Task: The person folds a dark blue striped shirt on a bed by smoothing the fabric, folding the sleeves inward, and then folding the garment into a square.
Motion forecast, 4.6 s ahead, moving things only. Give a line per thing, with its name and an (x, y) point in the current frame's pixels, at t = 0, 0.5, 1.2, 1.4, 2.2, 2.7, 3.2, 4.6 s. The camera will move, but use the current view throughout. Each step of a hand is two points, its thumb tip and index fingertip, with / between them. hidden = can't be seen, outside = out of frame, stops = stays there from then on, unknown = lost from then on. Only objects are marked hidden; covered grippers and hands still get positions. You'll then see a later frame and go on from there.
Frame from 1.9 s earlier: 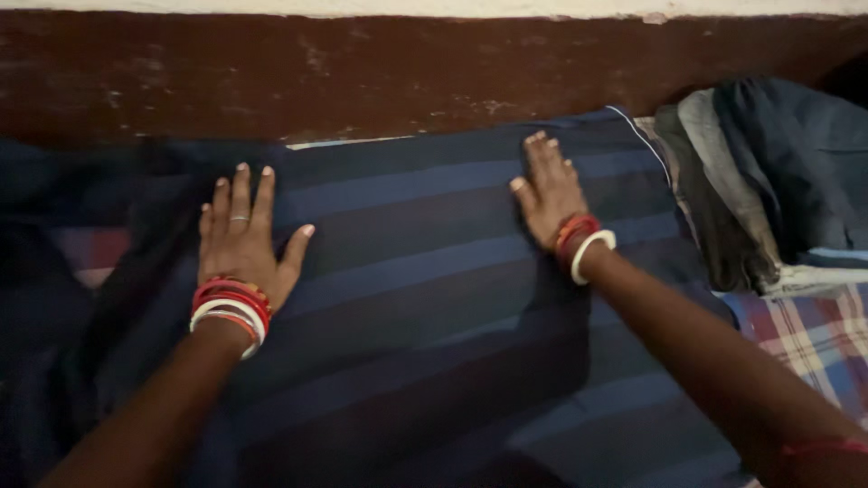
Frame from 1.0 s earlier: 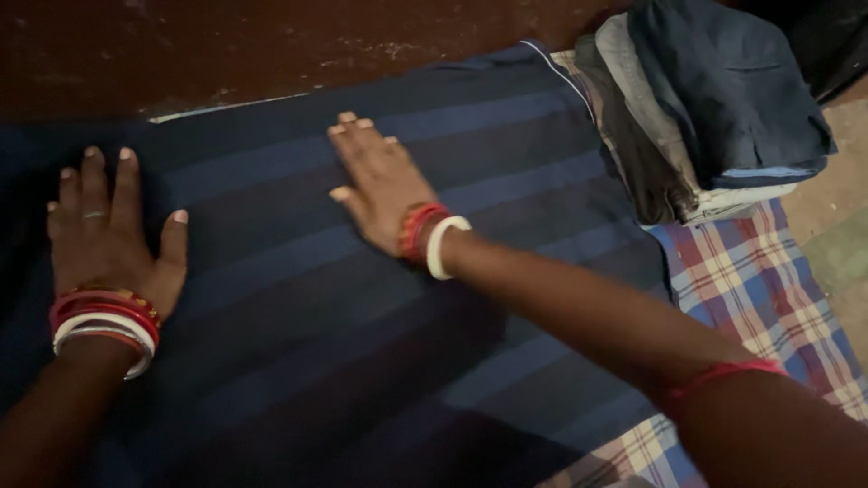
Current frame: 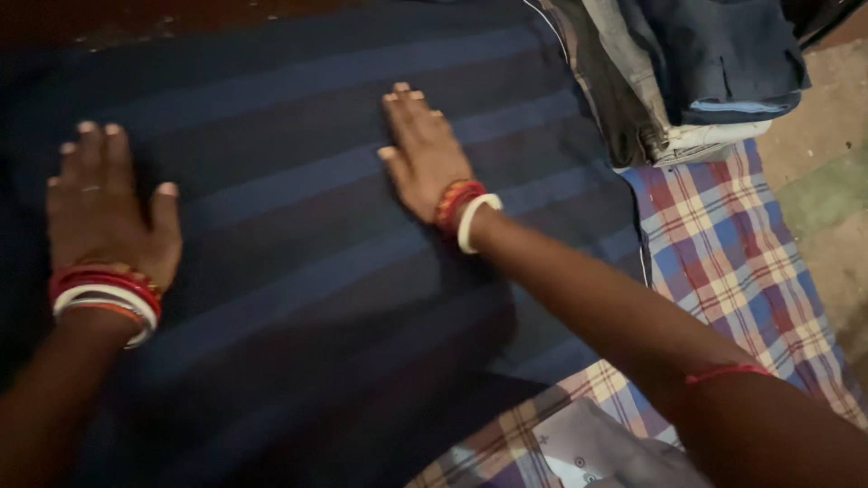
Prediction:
dark blue striped shirt: (278, 237) (278, 237) (278, 237) (278, 237) (278, 237) (278, 237) (278, 237) (378, 260)
left hand: (164, 183)/(105, 123) (332, 245)/(304, 186) (225, 209)/(164, 165) (366, 282)/(345, 224) (308, 317)/(254, 261) (313, 334)/(262, 279) (397, 387)/(347, 301) (297, 440)/(318, 412)
right hand: (388, 150)/(394, 93) (396, 206)/(397, 152) (534, 143)/(559, 106) (382, 268)/(377, 211) (499, 267)/(510, 216) (531, 267)/(548, 219) (497, 319)/(505, 265) (672, 336)/(646, 300)

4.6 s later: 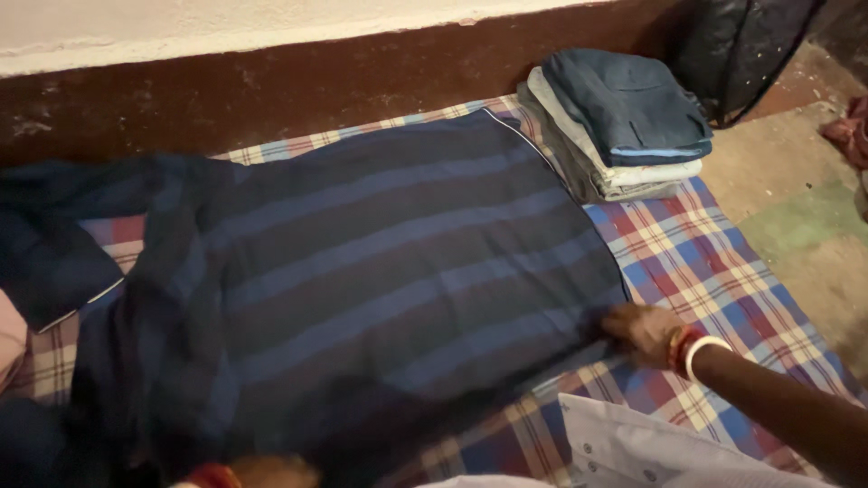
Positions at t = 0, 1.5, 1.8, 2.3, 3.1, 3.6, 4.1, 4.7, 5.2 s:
dark blue striped shirt: (366, 298) (331, 248) (331, 248) (331, 248) (287, 254) (282, 262) (293, 262) (297, 254) (297, 254)
left hand: (299, 484)/(319, 457) (303, 290)/(282, 241) (302, 285)/(277, 240) (287, 284)/(258, 249) outside (108, 285)/(88, 297) (123, 324)/(93, 316) (246, 353)/(215, 293) (242, 353)/(215, 289)
right hand: (626, 347)/(600, 318) (506, 234)/(512, 198) (439, 247)/(441, 201) (352, 264)/(333, 218) (308, 324)/(276, 287) (305, 330)/(265, 292) (300, 331)/(261, 294) (310, 322)/(272, 283) (443, 268)/(427, 227)

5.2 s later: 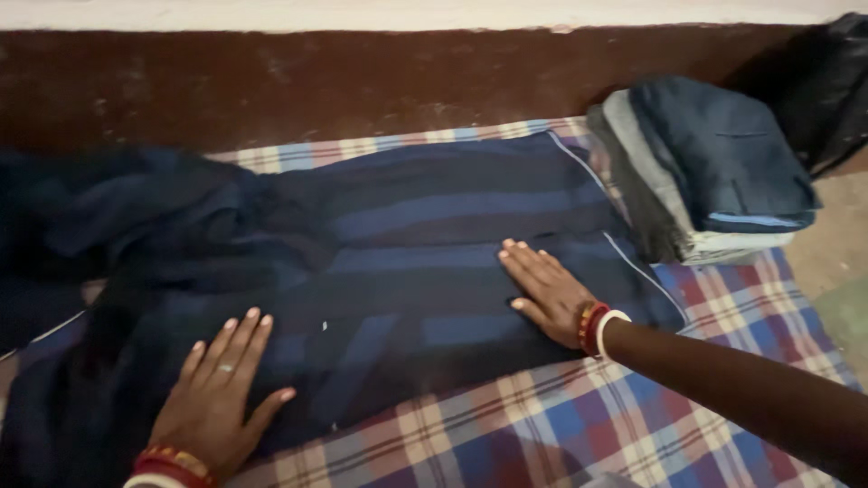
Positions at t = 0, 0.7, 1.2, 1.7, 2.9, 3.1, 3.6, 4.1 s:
left hand: (291, 390)/(267, 313) (331, 258)/(320, 246) (340, 348)/(330, 278) (263, 369)/(255, 300) (241, 365)/(225, 338) (244, 363)/(228, 339) (235, 349)/(210, 302) (225, 319)/(203, 271)
right hand: (516, 304)/(503, 253) (591, 230)/(595, 221) (518, 305)/(503, 252) (410, 316)/(390, 263) (262, 362)/(242, 300) (260, 364)/(211, 312) (543, 290)/(524, 289) (497, 326)/(489, 268)

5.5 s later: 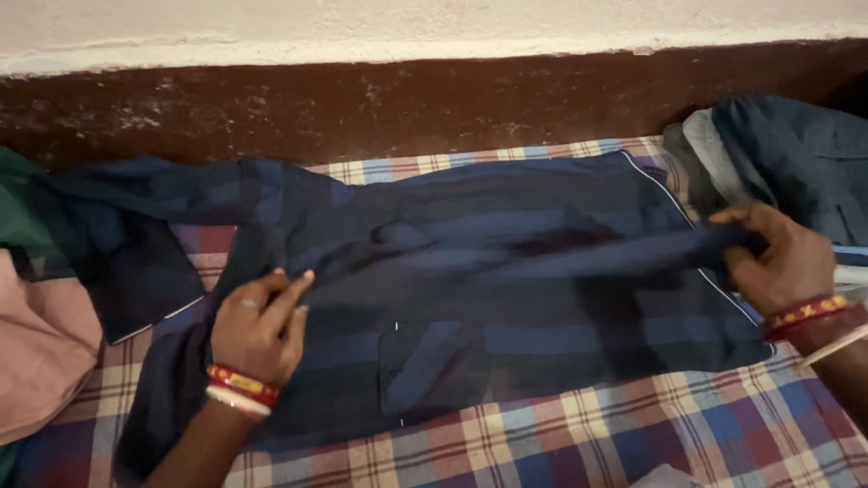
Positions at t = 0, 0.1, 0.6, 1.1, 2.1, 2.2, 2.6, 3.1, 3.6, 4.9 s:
dark blue striped shirt: (441, 291) (439, 292) (444, 285) (453, 283) (453, 297) (458, 304) (462, 332) (471, 331) (449, 337) (435, 336)
left hand: (301, 305)/(307, 273) (303, 326)/(311, 293) (303, 339)/(316, 317) (404, 350)/(398, 298) (322, 237)/(314, 205) (316, 255)/(312, 216) (320, 369)/(334, 340) (385, 391)/(377, 354) (407, 317)/(385, 265) (455, 362)/(449, 296)
right hand: (734, 253)/(725, 227) (755, 244)/(745, 226) (755, 310)/(740, 291) (641, 328)/(633, 290) (632, 175)/(634, 157) (659, 194)/(665, 176) (717, 294)/(713, 278) (745, 293)/(726, 271) (712, 227)/(705, 214) (618, 264)/(637, 216)

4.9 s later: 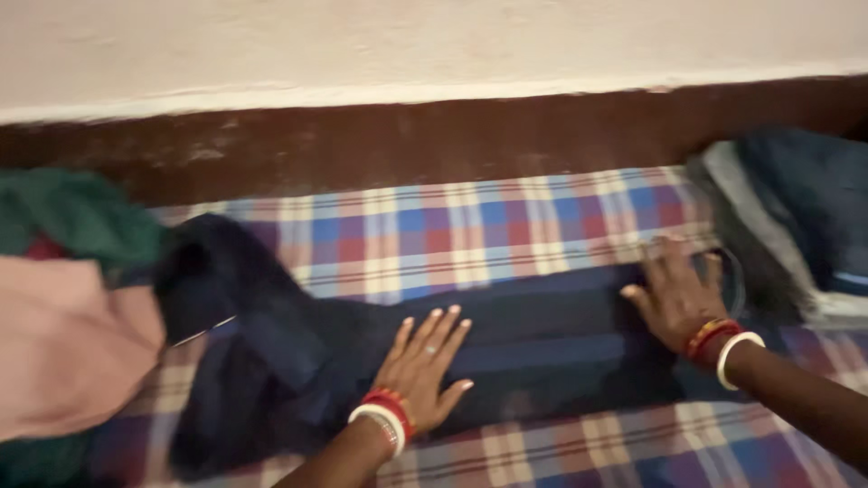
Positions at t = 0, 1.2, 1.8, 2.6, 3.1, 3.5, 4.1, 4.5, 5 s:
left hand: (467, 385)/(461, 321) outside (277, 282)/(265, 317) (270, 406)/(245, 383) (261, 408)/(237, 398) (296, 299)/(271, 314) (279, 282)/(289, 304) (272, 284)/(274, 300) (401, 343)/(376, 283)
right hand: (630, 291)/(648, 244) (468, 378)/(435, 319) (471, 376)/(438, 318) (467, 377)/(440, 321) (471, 378)/(439, 324) (477, 376)/(459, 332) (524, 279)/(525, 274) (526, 268)/(527, 265) (465, 353)/(448, 306)

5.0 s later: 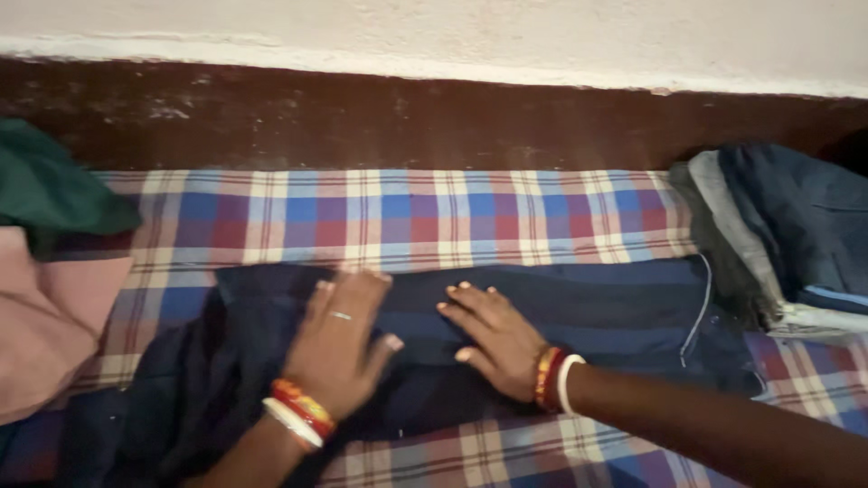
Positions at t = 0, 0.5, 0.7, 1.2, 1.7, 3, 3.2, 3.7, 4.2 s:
dark blue striped shirt: (441, 346) (441, 346) (441, 346) (441, 346) (441, 346) outside outside (479, 372) (466, 342)
left hand: (396, 339)/(374, 275) (362, 327)/(325, 268) (339, 320)/(293, 266) (450, 354)/(417, 286) (324, 327)/(282, 271) outside outside (263, 413)/(221, 375) (253, 429)/(232, 394)
right hand: (460, 353)/(446, 304) (571, 328)/(566, 276) (635, 308)/(641, 259) (549, 320)/(560, 268) (642, 304)/(659, 263) outside/(435, 384) (464, 471)/(436, 424) (514, 292)/(484, 285) (516, 424)/(514, 371)

